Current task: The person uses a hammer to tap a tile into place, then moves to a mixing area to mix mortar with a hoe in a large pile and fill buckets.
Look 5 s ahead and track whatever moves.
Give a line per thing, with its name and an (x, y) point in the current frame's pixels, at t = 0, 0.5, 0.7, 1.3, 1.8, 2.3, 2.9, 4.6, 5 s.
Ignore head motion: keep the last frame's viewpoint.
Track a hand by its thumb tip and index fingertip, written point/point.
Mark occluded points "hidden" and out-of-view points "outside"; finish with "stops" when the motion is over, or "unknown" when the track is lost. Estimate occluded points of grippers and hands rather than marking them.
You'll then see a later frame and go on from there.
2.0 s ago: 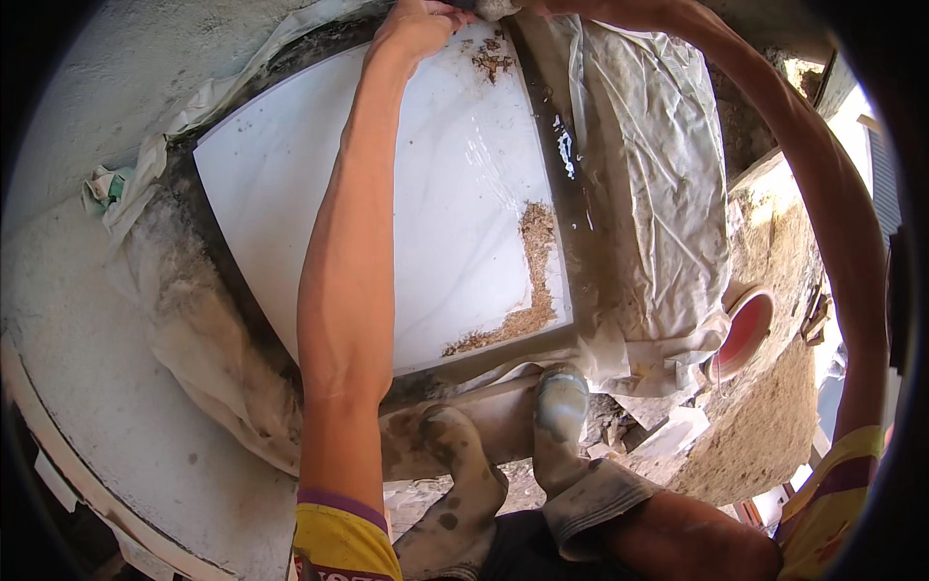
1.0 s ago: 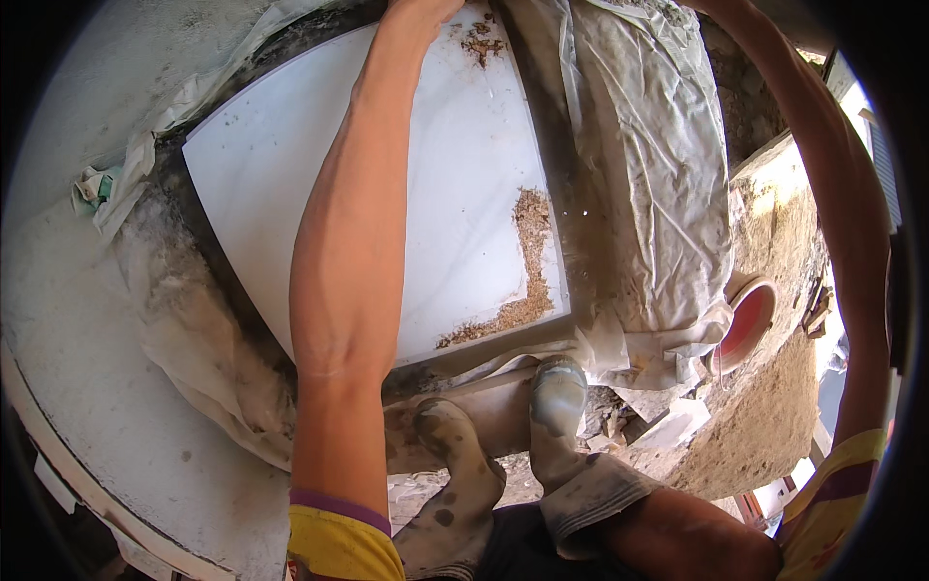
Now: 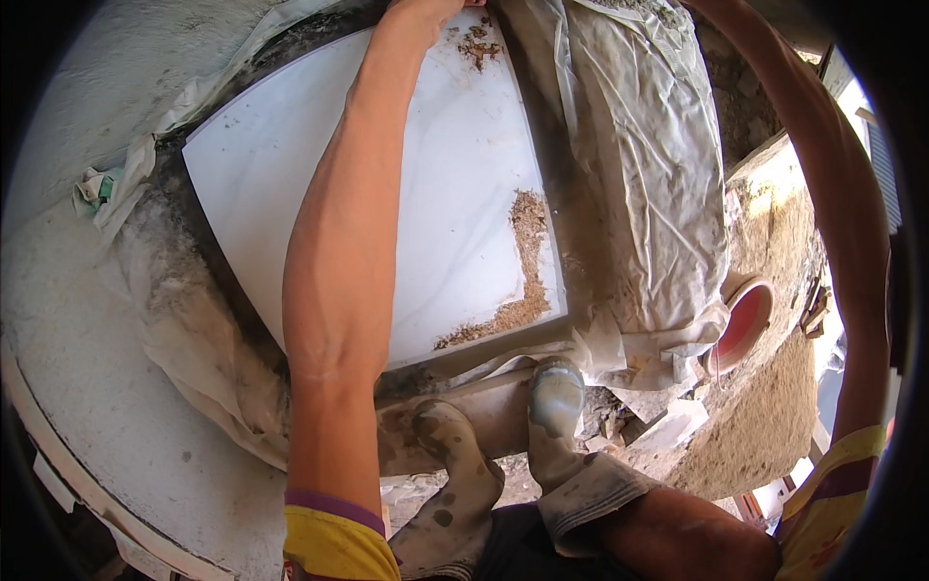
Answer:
ball-peen hammer with wooden handle: hidden (525, 52) (498, 27) (492, 21) (501, 44) (497, 48) (513, 38) (480, 6) (544, 104)
left hand: outside outside outside outside outside outside outside outside (285, 124)/(301, 103)
right hand: outside (538, 49)/(521, 37) (512, 40)/(489, 29) (495, 34)/(507, 31) (491, 34)/(475, 27) (523, 58)/(510, 52) (522, 42)/(520, 42) (512, 7)/(512, 5) (570, 118)/(553, 87)

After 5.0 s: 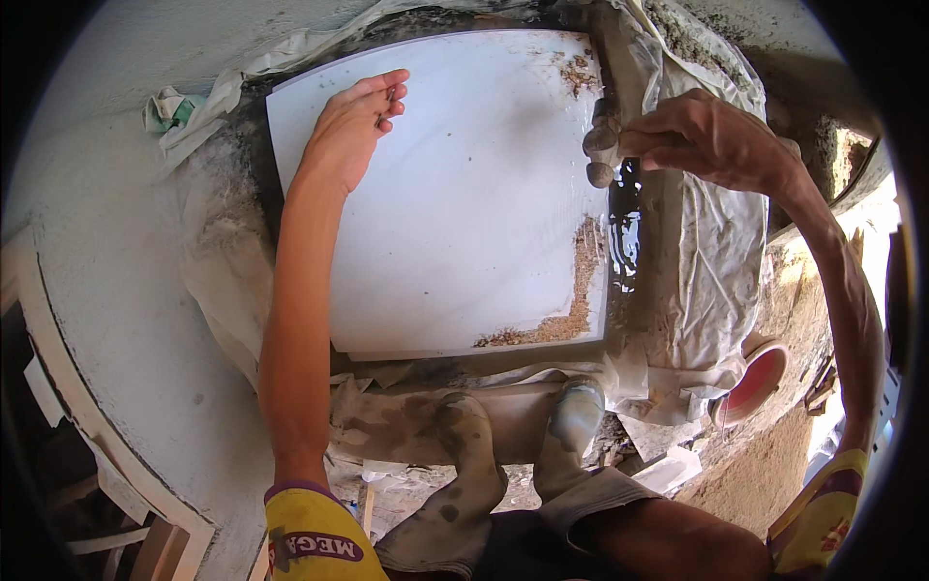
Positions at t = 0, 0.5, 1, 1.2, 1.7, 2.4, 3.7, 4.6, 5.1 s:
ball-peen hammer with wooden handle: (633, 142) (571, 138) (501, 140) (444, 115) (334, 110) (320, 88) (339, 116) (337, 108) (328, 103)
left hand: (390, 97)/(407, 83) (295, 59)/(294, 56) (293, 56)/(294, 48) (320, 49)/(316, 52) (317, 49)/(310, 52) (319, 42)/(310, 47) (307, 43)/(308, 51) (289, 47)/(281, 63) (301, 44)/(292, 59)
right hand: (653, 160)/(642, 129) (577, 160)/(569, 127) (522, 155)/(502, 118) (463, 124)/(449, 90) (350, 108)/(347, 102) (339, 98)/(332, 94) (348, 103)/(339, 101) (342, 96)/(333, 91) (340, 92)/(331, 88)

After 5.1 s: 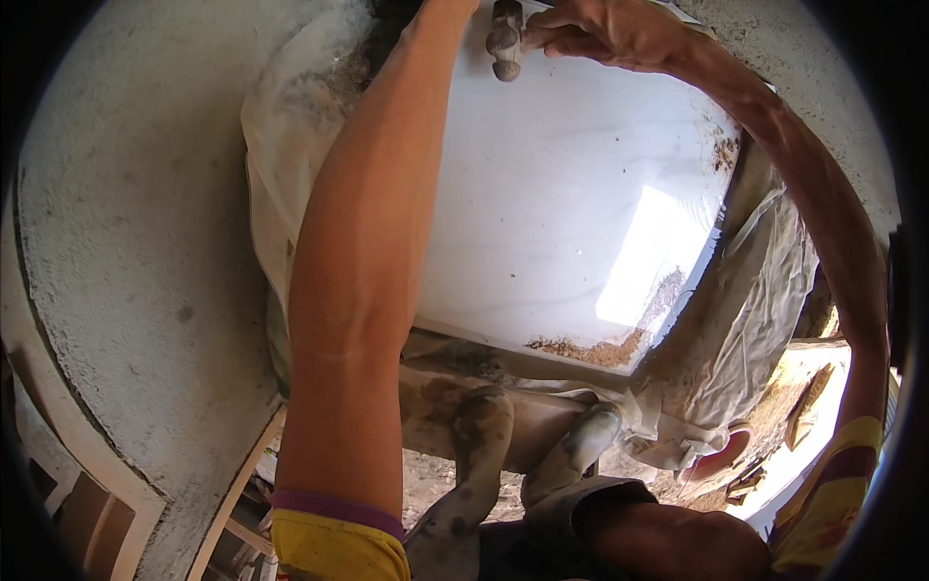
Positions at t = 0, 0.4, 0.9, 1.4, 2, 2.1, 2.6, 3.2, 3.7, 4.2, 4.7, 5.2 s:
ball-peen hammer with wooden handle: (534, 36) (547, 14) (544, 19) (582, 116) (704, 382) (712, 396) (737, 403) (757, 133) (759, 148) (778, 134) (779, 165) (769, 164)
left hand: outside outside outside outside (742, 106)/(730, 85) (741, 120)/(722, 100) (750, 105)/(741, 102) (632, 125)/(627, 117) (539, 188)/(542, 178) (556, 186)/(557, 176) (580, 181)/(581, 175) (592, 194)/(593, 187)
right hand: (560, 37)/(544, 25) (571, 37)/(556, 25) (565, 34)/(563, 27) (600, 136)/(585, 110) (702, 405)/(709, 378) (708, 416)/(715, 390) (732, 416)/(744, 390) (765, 152)/(757, 135) (769, 174)/(759, 145) (776, 161)/(762, 136) (792, 148)/(768, 127) (776, 163)/(766, 141)

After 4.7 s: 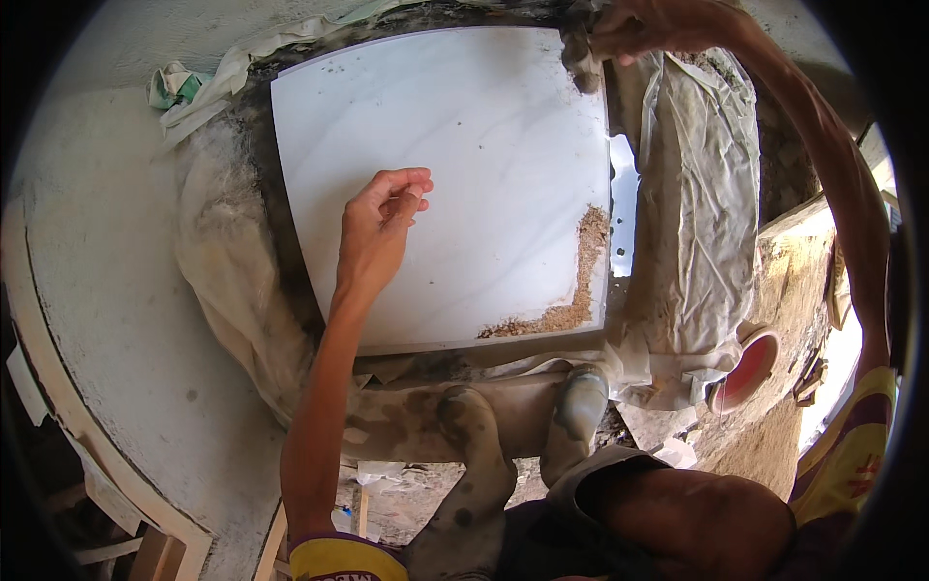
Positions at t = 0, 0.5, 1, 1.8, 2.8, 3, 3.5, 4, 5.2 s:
ball-peen hammer with wooden handle: (604, 48) (600, 54) (594, 38) (762, 264) (703, 404) (680, 496) (692, 506) (706, 518) hidden
left hand: (414, 188)/(422, 179) (434, 191)/(442, 182) unknown
right hand: (602, 21)/(574, 20) (602, 48)/(588, 34) (603, 43)/(598, 32) (758, 280)/(763, 250) (713, 416)/(694, 404) (678, 507)/(678, 499) (705, 568)/(709, 558) (696, 539)/(705, 513) (75, 403)/(98, 365)

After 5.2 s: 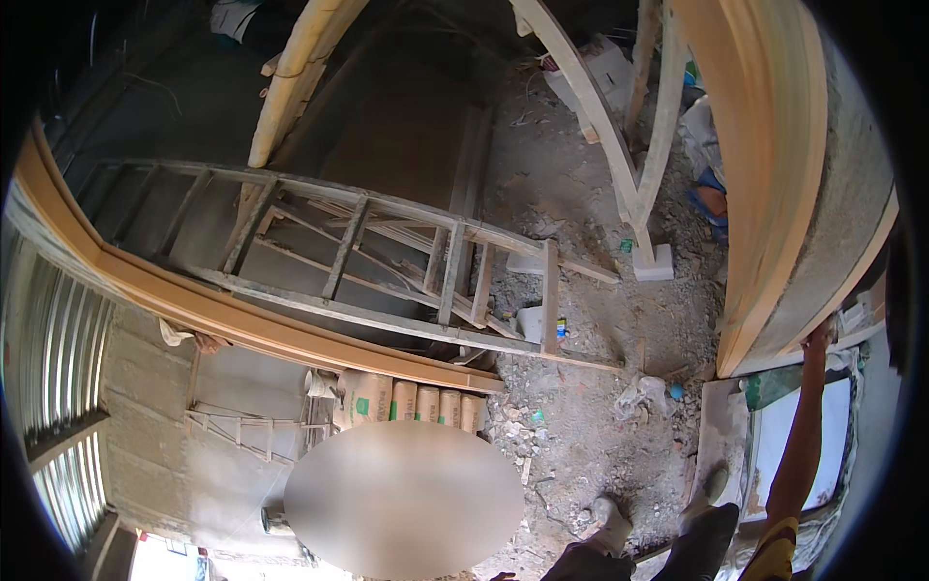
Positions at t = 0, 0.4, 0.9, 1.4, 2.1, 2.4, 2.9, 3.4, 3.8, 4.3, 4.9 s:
left hand: (524, 577)/(520, 567) (519, 553)/(506, 544) outside outside outside (322, 555)/(327, 565) (327, 494)/(331, 503) (314, 467)/(317, 472) (279, 413)/(282, 415) (289, 398)/(291, 403) (287, 377)/(288, 381)
right hand: (826, 304)/(821, 308) (808, 404)/(822, 412) (660, 487)/(669, 477) (592, 407)/(597, 401) (433, 476)/(440, 467) (406, 486)/(417, 480) (305, 437)/(306, 433) (307, 390)/(311, 385) (312, 371)/(317, 370) (241, 308)/(244, 307) (208, 305)/(210, 304)

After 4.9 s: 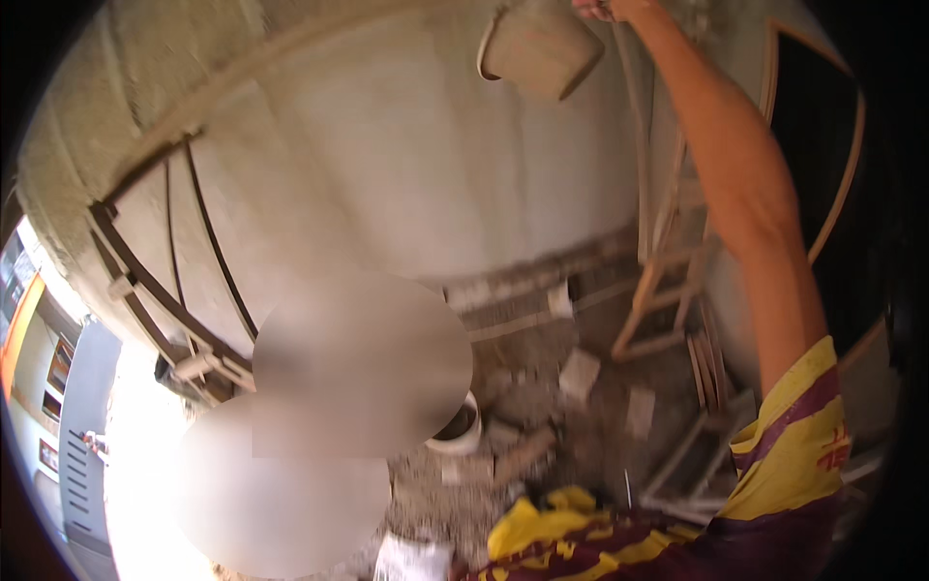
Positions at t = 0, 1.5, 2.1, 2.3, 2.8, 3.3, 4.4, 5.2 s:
cement-stained bucket with wire handle: (540, 51) (579, 271) (588, 272) (568, 257) (537, 240) (498, 363) (312, 455) (315, 459)
cement-stained bucket with white rim: hidden (550, 268) (552, 266) (533, 250) (499, 342) (590, 523) (292, 545) (301, 488)
left hand: (457, 477)/(445, 471) (537, 280)/(530, 272) (551, 266)/(545, 266) (531, 258)/(524, 257) (526, 351)/(521, 355) (609, 514)/(606, 521) (312, 547)/(304, 544) (308, 492)/(304, 488)
right hand: outside (587, 281)/(592, 277) (594, 261)/(598, 262) (576, 245)/(580, 247) (558, 237)/(554, 234) (519, 357)/(510, 358) (327, 463)/(322, 461) (326, 471)/(326, 470)

